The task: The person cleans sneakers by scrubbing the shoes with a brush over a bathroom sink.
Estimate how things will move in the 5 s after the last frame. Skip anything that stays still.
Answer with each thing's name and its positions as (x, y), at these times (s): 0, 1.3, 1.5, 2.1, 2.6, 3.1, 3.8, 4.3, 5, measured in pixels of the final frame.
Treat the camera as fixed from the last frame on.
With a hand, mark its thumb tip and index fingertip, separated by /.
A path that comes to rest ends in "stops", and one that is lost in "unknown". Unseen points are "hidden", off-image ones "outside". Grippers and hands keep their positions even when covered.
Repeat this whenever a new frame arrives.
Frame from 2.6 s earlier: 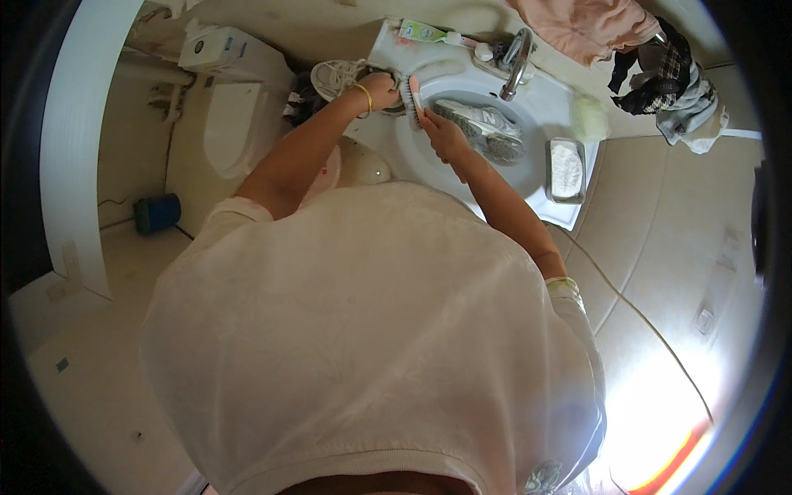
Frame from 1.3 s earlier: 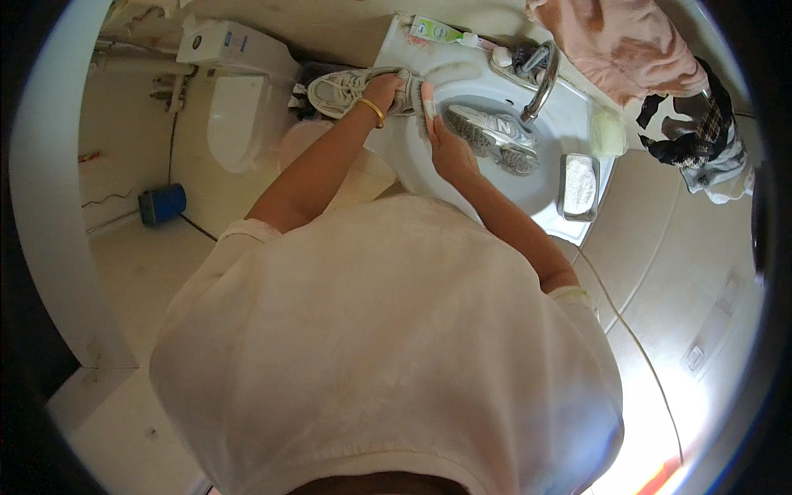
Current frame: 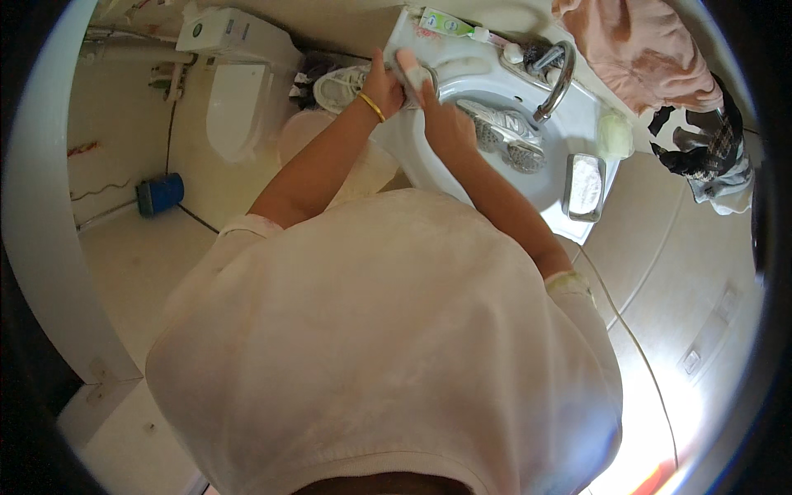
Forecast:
white and gray sneaker: (355, 88) (369, 84) (366, 82) (375, 82) (397, 103) (405, 104) (405, 89) (407, 120) (412, 120)
pink scrub brush: (415, 78) (446, 79) (433, 115) (454, 124) (436, 103) (463, 74) (480, 95) (412, 79) (397, 65)
left hand: (375, 49)/(415, 63) (425, 64)/(426, 70) (416, 62)/(420, 66) (419, 102)/(407, 86) (425, 72)/(416, 68) (439, 79)/(432, 73) (413, 66)/(404, 58) (406, 96)/(403, 95) (401, 100)/(395, 105)
right hand: (433, 111)/(431, 86) (448, 104)/(451, 90) (439, 141)/(445, 119) (446, 144)/(449, 125) (436, 133)/(441, 114) (455, 96)/(459, 83) (481, 121)/(481, 106) (438, 111)/(431, 89) (422, 87)/(413, 64)

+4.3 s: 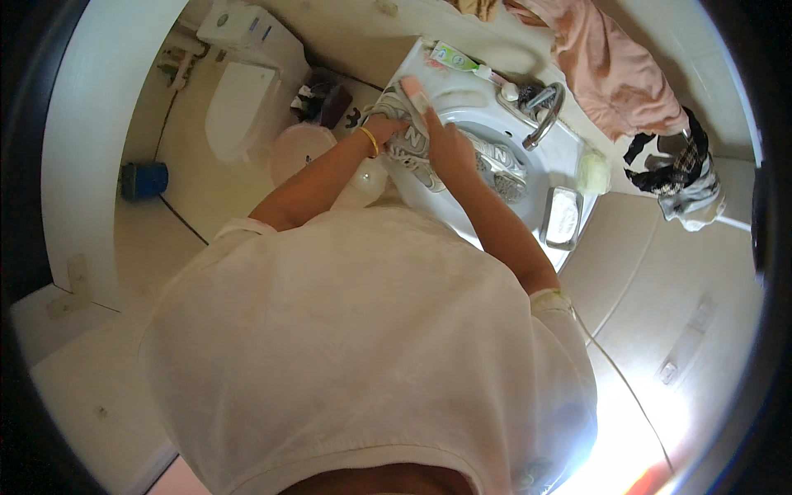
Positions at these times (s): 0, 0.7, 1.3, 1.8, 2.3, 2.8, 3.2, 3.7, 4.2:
pink scrub brush: (420, 101) (409, 86) (421, 116) (414, 109) (409, 88) (411, 98) (400, 88) (417, 128) (436, 146)
right hand: (439, 134)/(435, 113) (428, 110)/(423, 88) (442, 145)/(438, 127) (437, 134)/(430, 111) (428, 117)/(425, 93) (430, 127)/(426, 104) (422, 111)/(419, 95) (439, 153)/(431, 130) (457, 178)/(448, 152)

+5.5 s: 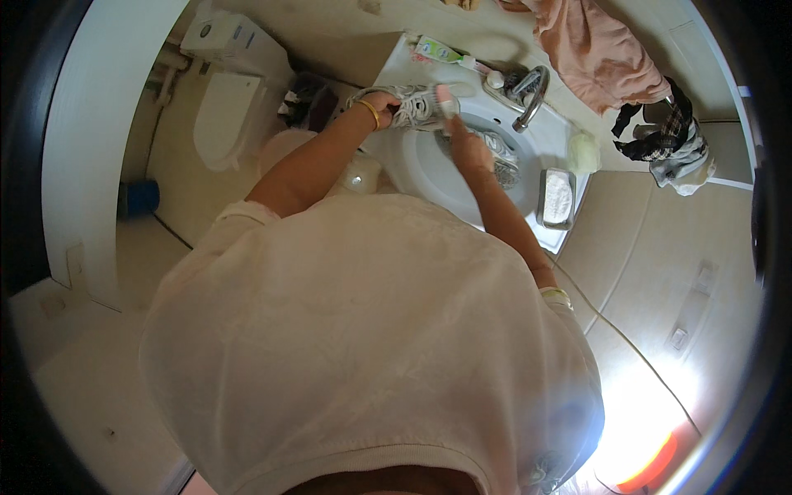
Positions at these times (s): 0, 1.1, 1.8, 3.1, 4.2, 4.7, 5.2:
white and gray sneaker: (411, 106) (405, 108) (404, 107) (394, 122) (402, 135) (390, 139) (394, 137)
pink scrub brush: (447, 109) (428, 100) (456, 94) (415, 106) (540, 186) (417, 130) (400, 124)
left hand: (399, 96)/(405, 94) (394, 92)/(395, 93) (381, 96)/(383, 93) (398, 127)/(406, 125) (393, 154)/(400, 140) (386, 162)/(394, 150) (399, 165)/(403, 145)
right hand: (467, 129)/(467, 116) (432, 133)/(429, 115) (460, 119)/(463, 106) (432, 134)/(425, 109) (544, 204)/(546, 194) (447, 148)/(435, 130) (426, 140)/(415, 127)

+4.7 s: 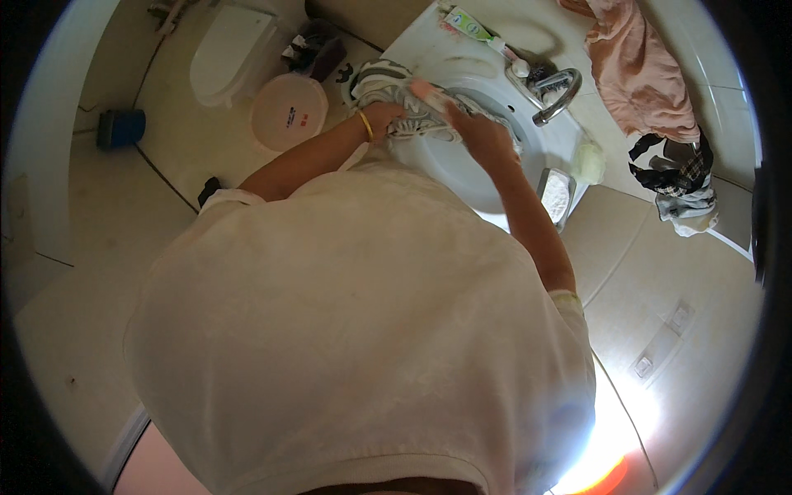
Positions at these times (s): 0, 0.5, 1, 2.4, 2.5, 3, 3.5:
white and gray sneaker: (402, 103) (407, 101) (403, 100) (400, 76) (396, 78) (416, 89) (406, 88)
pink scrub brush: (436, 100) (420, 90) (405, 94) (467, 77) (450, 65) (467, 80) (432, 61)
left hand: (392, 125)/(403, 115) (405, 130)/(414, 111) (391, 134)/(403, 115) (394, 73)/(403, 73) (400, 84)/(399, 82) (426, 80)/(426, 45) (419, 70)/(413, 53)
right hand: (461, 125)/(454, 105) (443, 112)/(434, 96) (428, 119)/(423, 102) (466, 103)/(470, 84) (449, 91)/(454, 81) (466, 102)/(470, 88) (437, 98)/(438, 69)

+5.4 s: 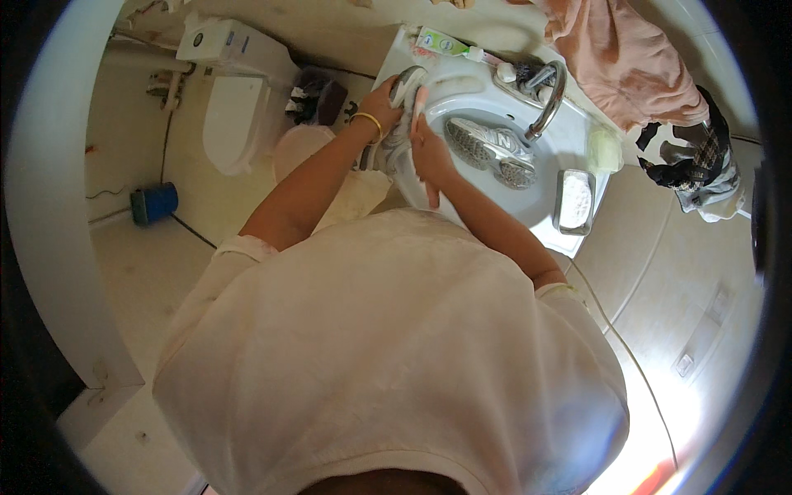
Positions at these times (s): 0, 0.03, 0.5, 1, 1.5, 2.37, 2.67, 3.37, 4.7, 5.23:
white and gray sneaker: (396, 120) (399, 120) (407, 115) (404, 116) (398, 118) (390, 108) (391, 107) (391, 105) (399, 97) (394, 98)
pink scrub brush: (418, 114) (423, 108) (439, 81) (432, 79) (415, 111) (412, 97) (414, 96) (417, 94) (423, 70) (414, 96)
left hand: (404, 108)/(395, 75) (407, 108)/(398, 74) (410, 106)/(403, 75) (418, 106)/(406, 72) (409, 104)/(401, 70) (399, 94)/(387, 65) (396, 94)/(382, 64) (399, 94)/(384, 63) (397, 129)/(378, 83) (392, 128)/(375, 81)
right hand: (412, 135)/(417, 120) (414, 136)/(419, 118) (431, 94)/(440, 85) (428, 104)/(435, 83) (413, 116)/(424, 96) (410, 106)/(410, 88) (397, 109)/(404, 106) (407, 107)/(408, 108) (421, 87)/(432, 71) (405, 133)/(401, 109)

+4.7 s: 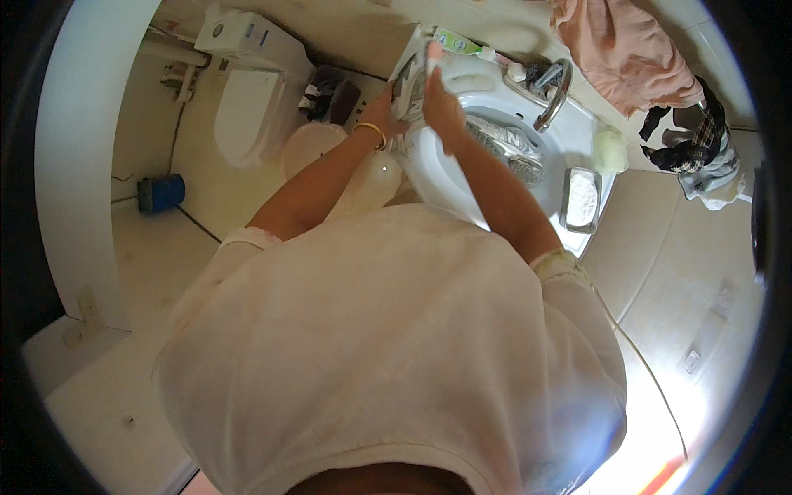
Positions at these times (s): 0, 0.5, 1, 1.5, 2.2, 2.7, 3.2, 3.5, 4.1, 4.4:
pink scrub brush: (431, 68) (421, 95) (416, 120) (422, 95) (408, 110) (405, 89) (406, 111) (412, 120) (420, 89) (409, 84)
left hand: (405, 125)/(387, 81) (400, 124)/(384, 79) (400, 126)/(384, 83) (400, 123)/(385, 80) (405, 126)/(387, 80) (410, 121)/(391, 81) (405, 133)/(378, 101) (405, 132)/(379, 101) (402, 119)/(380, 104) (394, 128)/(391, 119)
right hand: (428, 83)/(439, 69) (413, 131)/(409, 108) (406, 138)/(413, 119) (420, 109)/(429, 99) (416, 141)/(419, 116) (427, 118)/(418, 85) (431, 134)/(415, 103) (431, 138)/(422, 110) (429, 112)/(430, 86) (421, 107)/(418, 84)

